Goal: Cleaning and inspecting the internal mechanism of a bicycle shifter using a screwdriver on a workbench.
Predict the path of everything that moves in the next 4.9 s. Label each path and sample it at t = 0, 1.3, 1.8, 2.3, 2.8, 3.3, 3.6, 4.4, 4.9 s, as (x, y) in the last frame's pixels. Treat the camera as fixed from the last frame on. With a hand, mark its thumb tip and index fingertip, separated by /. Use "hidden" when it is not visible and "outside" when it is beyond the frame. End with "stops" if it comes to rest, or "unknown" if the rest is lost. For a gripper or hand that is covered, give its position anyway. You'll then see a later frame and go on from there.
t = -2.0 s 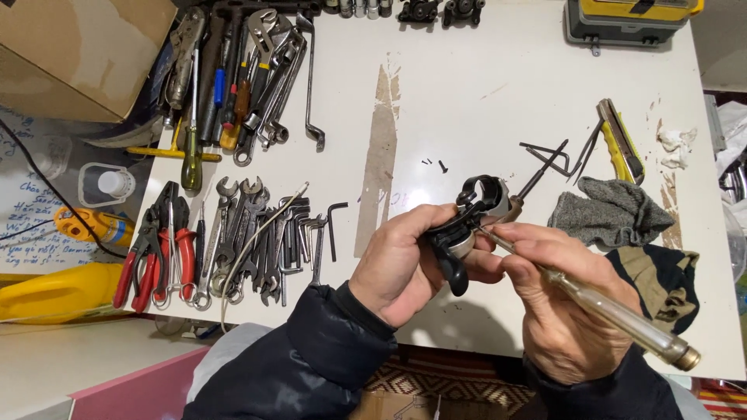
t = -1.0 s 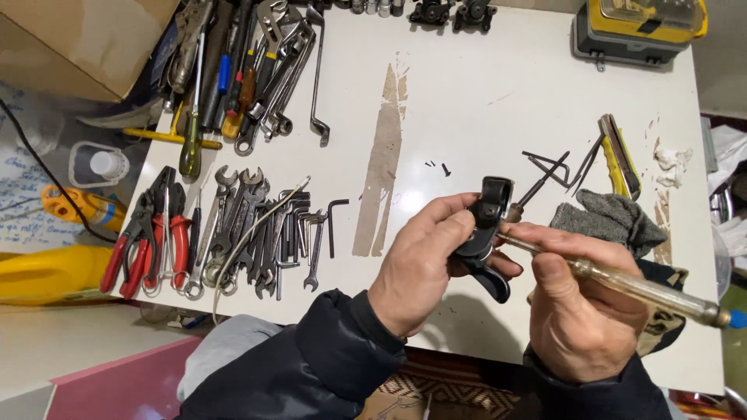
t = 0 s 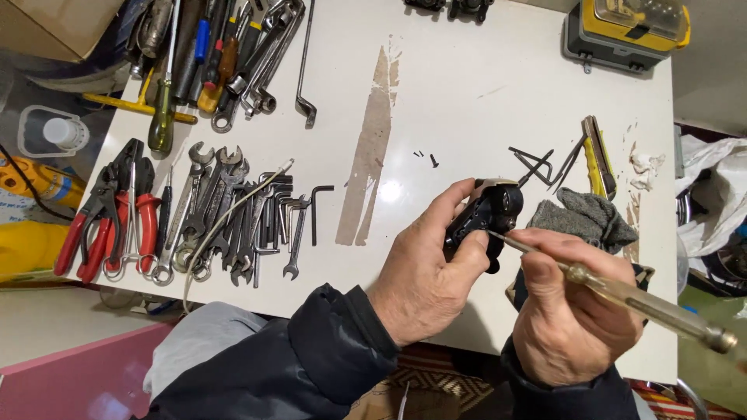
black bicycle shifter: (484, 219) (481, 222) (477, 223) (476, 223) (473, 223) (473, 227) (479, 230) (485, 232) (486, 236)
clear-handled tester screwdriver: (607, 287) (577, 295) (576, 285) (566, 285) (556, 289) (576, 282) (585, 286) (593, 283) (585, 288)
left hand: (482, 235)/(478, 183) (476, 239)/(475, 192) (473, 237)/(470, 192) (470, 236)/(468, 195) (470, 235)/(463, 197) (473, 241)/(471, 199) (476, 246)/(476, 203) (480, 249)/(479, 205) (479, 254)/(481, 208)
right hand: (534, 253)/(556, 245) (509, 248)/(524, 249) (508, 246)/(523, 245) (499, 247)/(516, 250) (491, 246)/(504, 247) (507, 243)/(516, 245) (514, 247)/(533, 251) (520, 246)/(534, 252) (513, 245)/(529, 255)

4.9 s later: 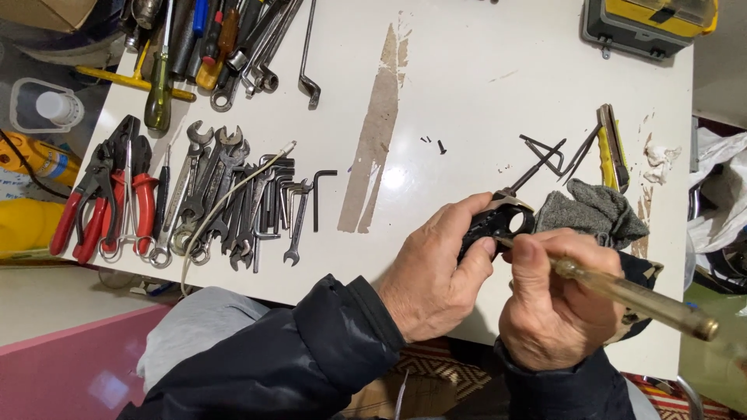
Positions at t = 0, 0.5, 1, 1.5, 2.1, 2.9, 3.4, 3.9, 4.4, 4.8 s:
clear-handled tester screwdriver: (601, 283) (571, 282) (609, 264) (570, 213) (589, 218) (596, 220) stops
left hand: (489, 245)/(492, 197) (478, 235)/(475, 195) (479, 229)/(489, 197) (503, 250)/(502, 217) (491, 251)/(502, 214) (495, 254)/(506, 219) (499, 250)/(490, 226) (494, 252)/(492, 232) (494, 252)/(496, 231) (497, 241)/(496, 228)
right hand: (526, 237)/(542, 247) (501, 238)/(517, 244) (561, 230)/(560, 242) (537, 211)/(512, 190) (530, 219)/(525, 192) (539, 218)/(542, 196) (540, 213)/(545, 194) (539, 214)/(532, 195) (541, 215)/(538, 195) (544, 228)/(523, 186)

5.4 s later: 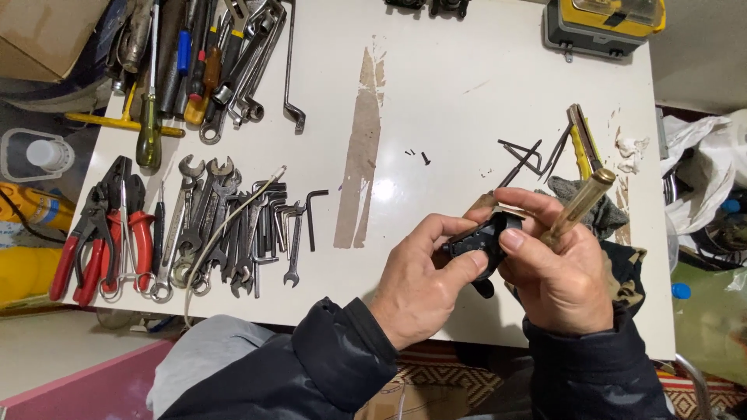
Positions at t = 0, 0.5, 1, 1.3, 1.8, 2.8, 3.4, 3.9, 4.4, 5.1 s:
black bicycle shifter: (483, 240) (475, 239) (478, 240) (499, 248) (521, 261) (494, 252) (420, 173) (388, 175) (437, 208) (445, 220)
clear-handled tester screwdriver: (565, 222) (561, 219) (567, 234) (593, 254) (621, 283) hidden (478, 278) stops
left hand: (482, 258)/(478, 232) (475, 261)/(466, 233) (464, 258)/(470, 225) (477, 262)/(503, 228) (513, 281)/(518, 252) (494, 261)/(484, 234) (426, 188)/(410, 162) (399, 183)/(375, 160) (447, 213)/(420, 192) (460, 230)/(435, 210)
right hand: (507, 235)/(498, 192) (511, 246)/(489, 188) (507, 267)/(498, 210) (520, 279)/(526, 215) (540, 288)/(551, 232) (484, 273)/(487, 270) (508, 256)/(485, 244) (461, 223)/(461, 205) (469, 222)/(475, 180) (466, 231)/(489, 170)

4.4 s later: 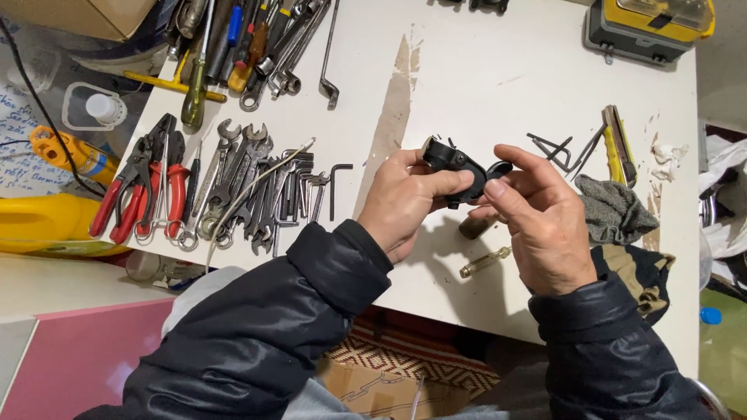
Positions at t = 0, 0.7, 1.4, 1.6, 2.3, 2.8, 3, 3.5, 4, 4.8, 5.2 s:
black bicycle shifter: (460, 173) (467, 185) (468, 204) (466, 214) (463, 215) (454, 223) (453, 223) (413, 176) (385, 160) (408, 172) (417, 186)
small black screw: (451, 142) (451, 142) (451, 142) (451, 142) (451, 142) (451, 142) (451, 142) (451, 142) (451, 142) (448, 150) (429, 171)
left hand: (470, 175)/(445, 159) (481, 194)/(458, 176) (467, 208)/(475, 215) (476, 188)/(478, 206) (477, 180)/(477, 196) (480, 188)/(506, 207) (479, 188)/(504, 206) (423, 139)/(431, 144) (385, 124)/(400, 124) (411, 136)/(429, 136) (423, 151)/(438, 151)
right hand: (491, 186)/(501, 149) (487, 196)/(516, 140) (481, 212)/(500, 147) (488, 207)/(502, 155) (485, 206)/(494, 179) (478, 213)/(489, 176) (479, 212)/(488, 178) (504, 179)/(504, 168) (454, 154)/(462, 143) (456, 155)/(454, 147) (430, 169)/(431, 171)

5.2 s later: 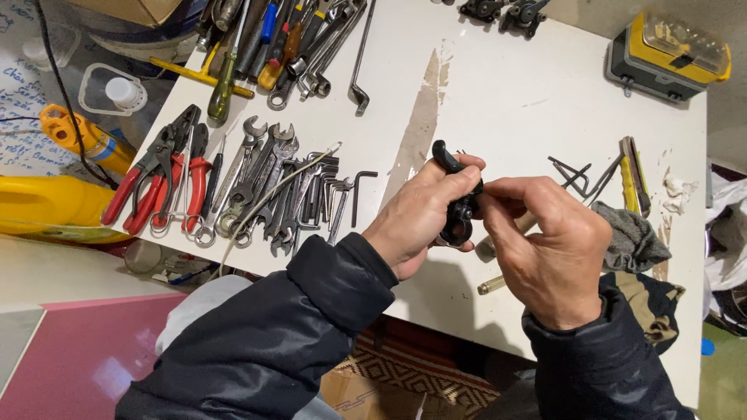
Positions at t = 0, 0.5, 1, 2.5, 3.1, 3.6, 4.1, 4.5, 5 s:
black bicycle shifter: (460, 203) (459, 203) (458, 203) (472, 199) (451, 178) stops
wooden-handled screwdriver: (525, 222) (525, 222) (525, 222) hidden (654, 227) (634, 226) (619, 243) (611, 234) (629, 265)
left hand: (473, 169)/(482, 170) (474, 167)/(482, 166) (472, 169)/(480, 168) (484, 163)/(490, 162) (460, 145)/(470, 143) (465, 146)/(475, 144) (464, 151)/(469, 148) stops
right hand: (483, 188)/(484, 190) (474, 194)/(480, 195) (478, 195)/(480, 186) (543, 211)/(546, 207) outside/(723, 240) (741, 267)/(717, 237) (708, 314)/(716, 255) (726, 246)/(710, 241) (625, 279)/(636, 284)

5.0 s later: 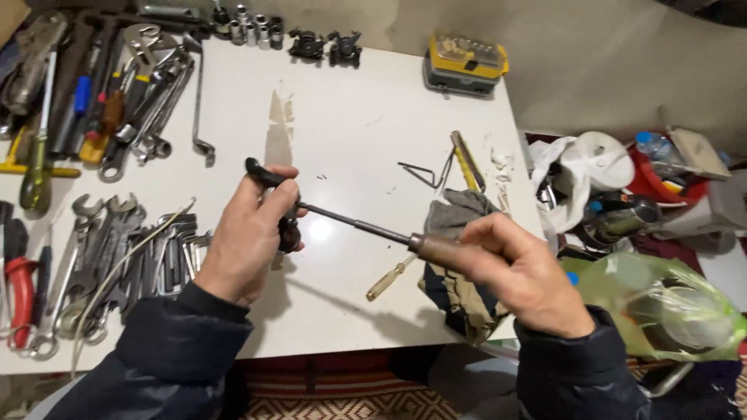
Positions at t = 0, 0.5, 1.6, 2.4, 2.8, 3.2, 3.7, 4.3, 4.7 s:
black bicycle shifter: (284, 210) (289, 207) (287, 194) (284, 197) (286, 197) (287, 197) (290, 196) (290, 193) (298, 198)
wooden-handled screwdriver: (417, 244) (415, 265) (426, 276) (418, 279) (426, 281) (428, 284) (426, 281) (429, 284) (441, 290)
left hand: (289, 183)/(298, 174) (301, 188)/(311, 179) (298, 195)/(310, 185) (298, 199)/(310, 185) (301, 203)/(311, 185) (303, 203)/(315, 183) (303, 203)/(313, 177) (301, 203)/(313, 178) (317, 209)/(317, 187)
right hand: (443, 253)/(455, 254) (453, 271)/(442, 273) (452, 274)/(438, 286) (427, 313)/(436, 289) (433, 321)/(452, 295) (454, 296)/(441, 299) (453, 291)/(435, 295) (451, 300)/(440, 300) (465, 308)/(447, 309)

